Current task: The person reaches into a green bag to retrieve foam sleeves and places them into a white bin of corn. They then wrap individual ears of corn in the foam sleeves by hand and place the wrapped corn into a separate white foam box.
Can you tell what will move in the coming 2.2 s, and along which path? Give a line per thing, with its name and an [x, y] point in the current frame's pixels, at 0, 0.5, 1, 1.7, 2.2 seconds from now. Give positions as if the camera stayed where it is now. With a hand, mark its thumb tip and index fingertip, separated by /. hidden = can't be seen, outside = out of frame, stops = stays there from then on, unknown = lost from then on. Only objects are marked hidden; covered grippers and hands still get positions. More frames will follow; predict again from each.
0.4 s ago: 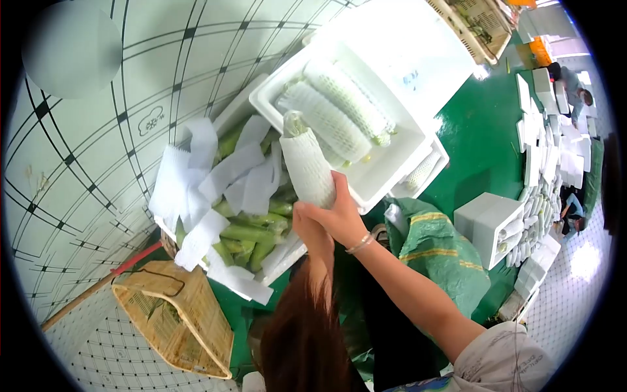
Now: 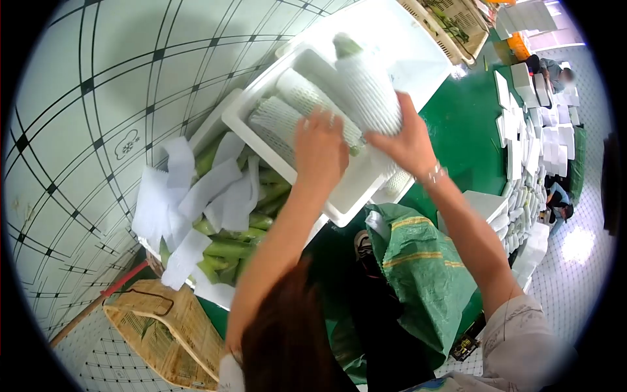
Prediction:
ear of corn in white foam sleeve: [367, 88] [327, 94] [369, 150] [426, 177] [425, 179]
small white foam box of wrapped corn: [318, 132] [318, 132] [358, 167] [421, 171] [423, 172]
left hand: [340, 140]/[335, 121] [303, 153]/[279, 130] [327, 219]/[317, 195] [407, 172]/[410, 158] [403, 218]/[407, 202]
right hand: [372, 135]/[389, 97] [344, 115]/[346, 85] [401, 181]/[398, 172] [420, 202]/[426, 199] [413, 240]/[425, 226]

